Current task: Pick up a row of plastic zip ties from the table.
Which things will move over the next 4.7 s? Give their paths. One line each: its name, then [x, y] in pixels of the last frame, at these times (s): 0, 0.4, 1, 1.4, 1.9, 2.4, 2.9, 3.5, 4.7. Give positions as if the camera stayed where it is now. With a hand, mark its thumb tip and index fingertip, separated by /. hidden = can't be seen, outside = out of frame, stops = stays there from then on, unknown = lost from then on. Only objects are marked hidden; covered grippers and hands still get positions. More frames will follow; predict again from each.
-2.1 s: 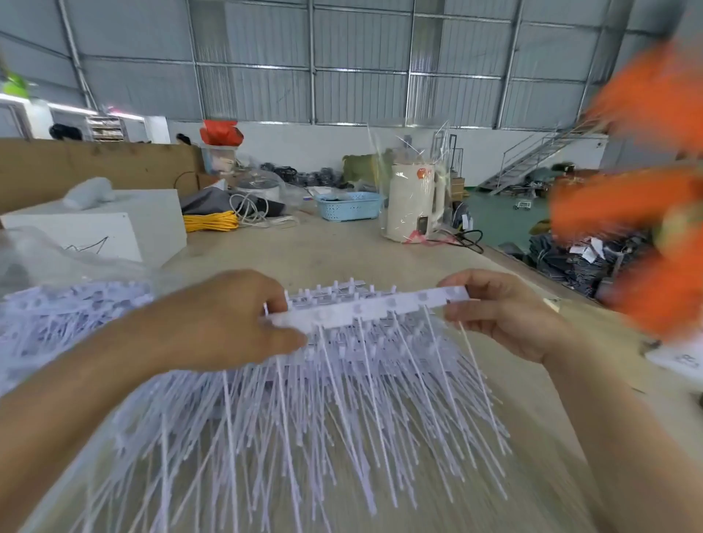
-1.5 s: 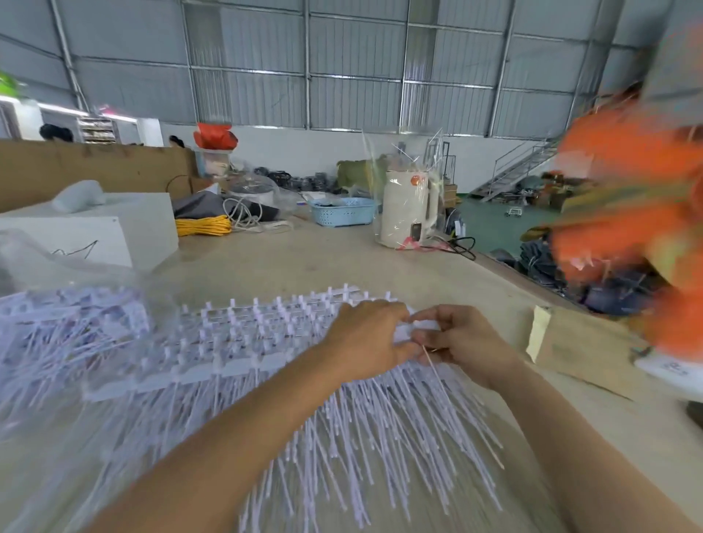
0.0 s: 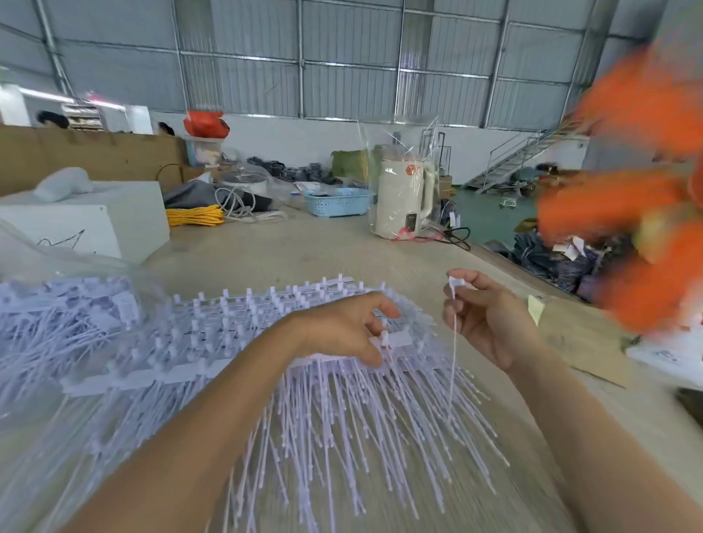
row of white plastic zip ties: [236, 379] [237, 366] [239, 360] [240, 361] [288, 365] [277, 350] [225, 351] [215, 349] [248, 346]
left hand: [385, 363]/[399, 320] [387, 330]/[383, 319] [391, 336]/[378, 323] [387, 332]/[365, 341] [398, 306]/[393, 340] [366, 315]/[380, 308] [364, 318]/[340, 308] [363, 306]/[345, 304] [351, 298]/[320, 316]
right hand: [452, 292]/[447, 276] [408, 312]/[400, 314] [400, 309]/[387, 323] [403, 302]/[398, 329] [431, 284]/[422, 301] [398, 261]/[396, 276] [364, 280]/[356, 304] [347, 286]/[339, 303] [362, 294]/[357, 296]

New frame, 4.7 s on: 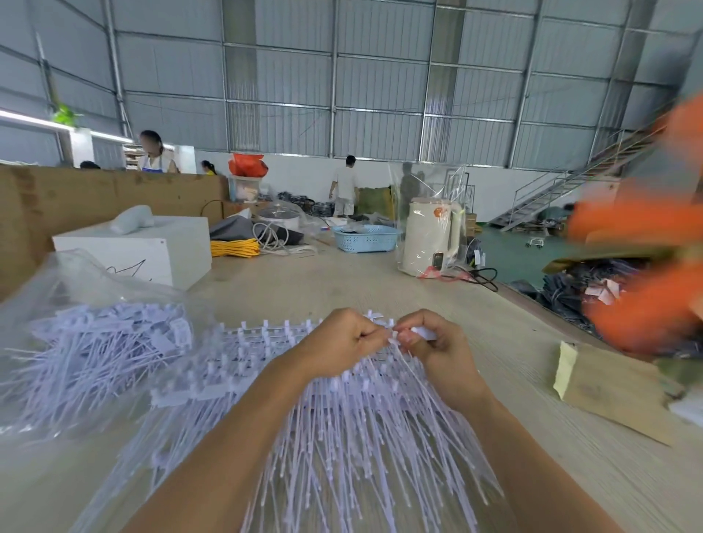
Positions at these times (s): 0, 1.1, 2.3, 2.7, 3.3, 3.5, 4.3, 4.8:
row of white plastic zip ties: [291, 376] [302, 374] [302, 376] [313, 370] [316, 364] [318, 363] [325, 377] [326, 377]
left hand: [386, 335]/[358, 352] [371, 343]/[389, 342] [383, 339]/[372, 353] [398, 333]/[390, 334] [377, 341]/[380, 313] [374, 340]/[373, 323] [365, 352]/[364, 337] [366, 351]/[361, 341]
right hand: [397, 333]/[393, 334] [382, 319]/[377, 331] [394, 316]/[400, 324] [433, 315]/[436, 314] [388, 314]/[387, 340] [391, 314]/[370, 335] [374, 330]/[368, 340] [374, 330]/[371, 349]

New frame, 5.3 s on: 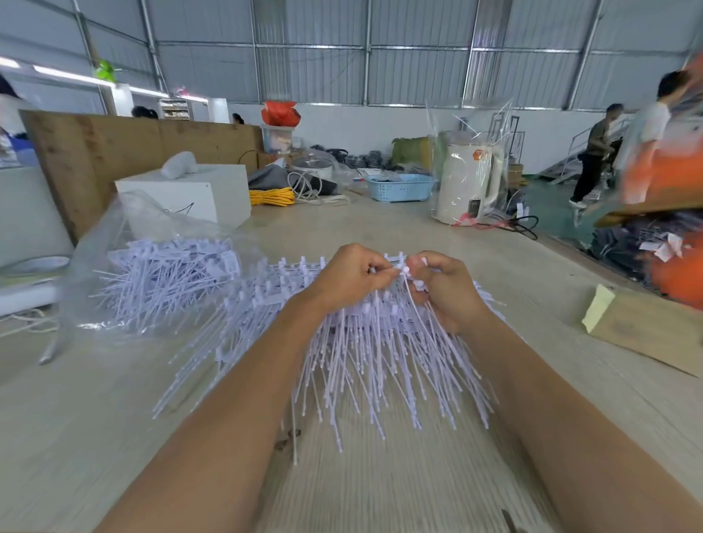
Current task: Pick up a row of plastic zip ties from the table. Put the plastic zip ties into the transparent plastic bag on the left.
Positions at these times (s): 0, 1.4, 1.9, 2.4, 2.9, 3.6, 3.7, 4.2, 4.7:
row of white plastic zip ties: [379, 295] [431, 270] [409, 280] [400, 228] [346, 278] [202, 251] [178, 247] [148, 267] [155, 269]
left hand: [397, 270]/[394, 284] [448, 271]/[453, 280] [410, 274]/[420, 268] [401, 214]/[411, 202] [351, 256]/[359, 263] [190, 259]/[204, 264] [157, 257]/[169, 264] [174, 265]/[131, 258] [192, 278]/[149, 256]
right hand: [405, 257]/[404, 274] [440, 219]/[435, 223] [381, 205]/[392, 207] [388, 148]/[386, 154] [338, 218]/[342, 225] [197, 227]/[207, 220] [168, 221]/[185, 205] [202, 289]/[206, 283] [208, 290]/[223, 275]

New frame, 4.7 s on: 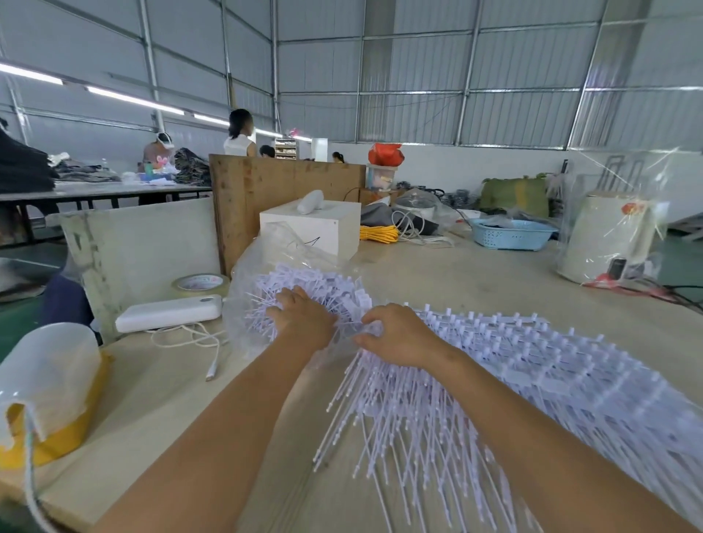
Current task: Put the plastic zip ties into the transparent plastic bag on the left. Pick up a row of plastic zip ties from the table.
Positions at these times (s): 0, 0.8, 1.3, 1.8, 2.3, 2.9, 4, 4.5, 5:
row of white plastic zip ties: hidden [500, 379] [530, 374] [518, 349] [522, 362] [526, 346] [534, 344] [536, 352] [525, 327]
left hand: [330, 314]/[294, 288] [474, 365]/[476, 352] [544, 373]/[530, 361] [550, 343]/[552, 323] [543, 354]/[526, 355] [550, 326]/[563, 334] [544, 333]/[542, 316] [547, 337]/[537, 341] [569, 324]/[560, 309]
right hand: [353, 332]/[363, 318] [553, 362]/[544, 361] [547, 375]/[550, 370] [547, 349]/[556, 350] [549, 361]/[542, 355] [594, 331]/[596, 333] [563, 315]/[567, 335] [552, 334]/[567, 347] [682, 298]/[683, 312]

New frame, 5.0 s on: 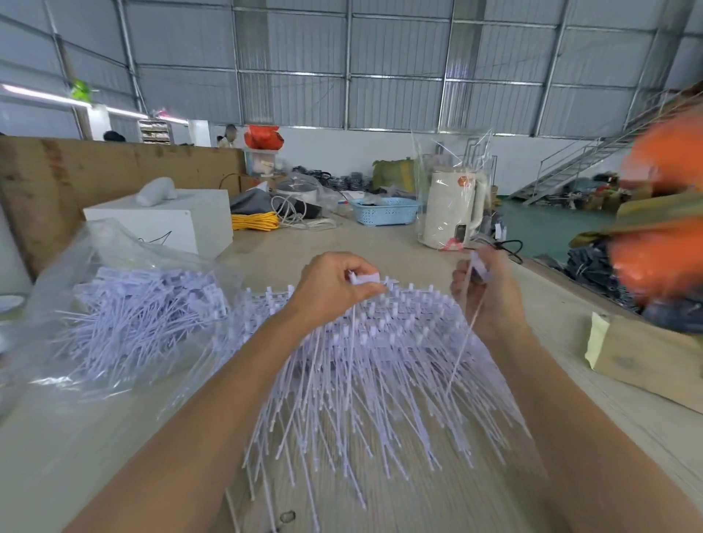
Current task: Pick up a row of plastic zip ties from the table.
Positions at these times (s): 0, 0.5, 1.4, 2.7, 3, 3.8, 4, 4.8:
row of white plastic zip ties: [357, 297] [382, 287] [369, 293] [359, 282] [378, 281] [376, 289] [389, 295] [403, 280]
left hand: [387, 287]/[382, 275] [391, 257]/[399, 250] [391, 269]/[379, 274] [369, 238]/[367, 261] [361, 229]/[373, 256] [383, 248]/[377, 280] [346, 261]/[342, 276] [374, 216]/[411, 286]
right hand: [468, 252]/[468, 263] [384, 276]/[388, 287] [379, 285]/[389, 288] [441, 230]/[446, 239] [377, 265]/[408, 266] [369, 280]/[389, 284] [379, 272]/[399, 283] [369, 250]/[393, 262]

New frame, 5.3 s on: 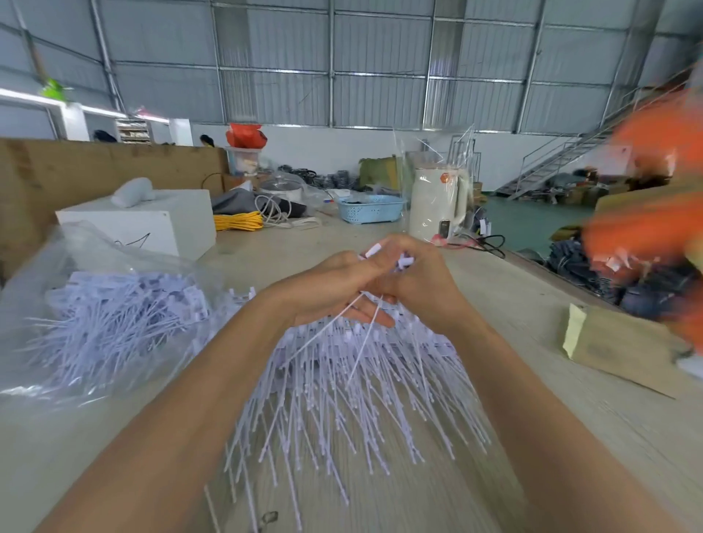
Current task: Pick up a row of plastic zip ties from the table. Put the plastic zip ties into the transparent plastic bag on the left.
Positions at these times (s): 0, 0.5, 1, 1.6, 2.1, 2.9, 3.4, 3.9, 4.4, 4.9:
row of white plastic zip ties: [384, 280] [409, 258] [414, 229] [295, 267] [62, 313] [126, 300] hidden hidden hidden hidden
row of white plastic zip ties: hidden hidden hidden hidden hidden hidden hidden hidden [326, 296] [337, 232]
left hand: [405, 250]/[408, 272] [417, 316]/[408, 272] [411, 253]/[417, 265] [279, 278]/[275, 299] [50, 319]/[61, 336] [126, 330]/[134, 323] [232, 281]/[224, 281] [331, 299]/[308, 315] [318, 294]/[321, 287] [336, 212]/[329, 213]
right hand: [359, 283]/[371, 267] [380, 213]/[403, 216] [394, 186]/[417, 152] [277, 228]/[288, 245] [120, 321]/[130, 292] [177, 337]/[183, 336] [317, 271]/[312, 271] [438, 309]/[443, 323] [436, 309]/[448, 323] [447, 290]/[448, 283]

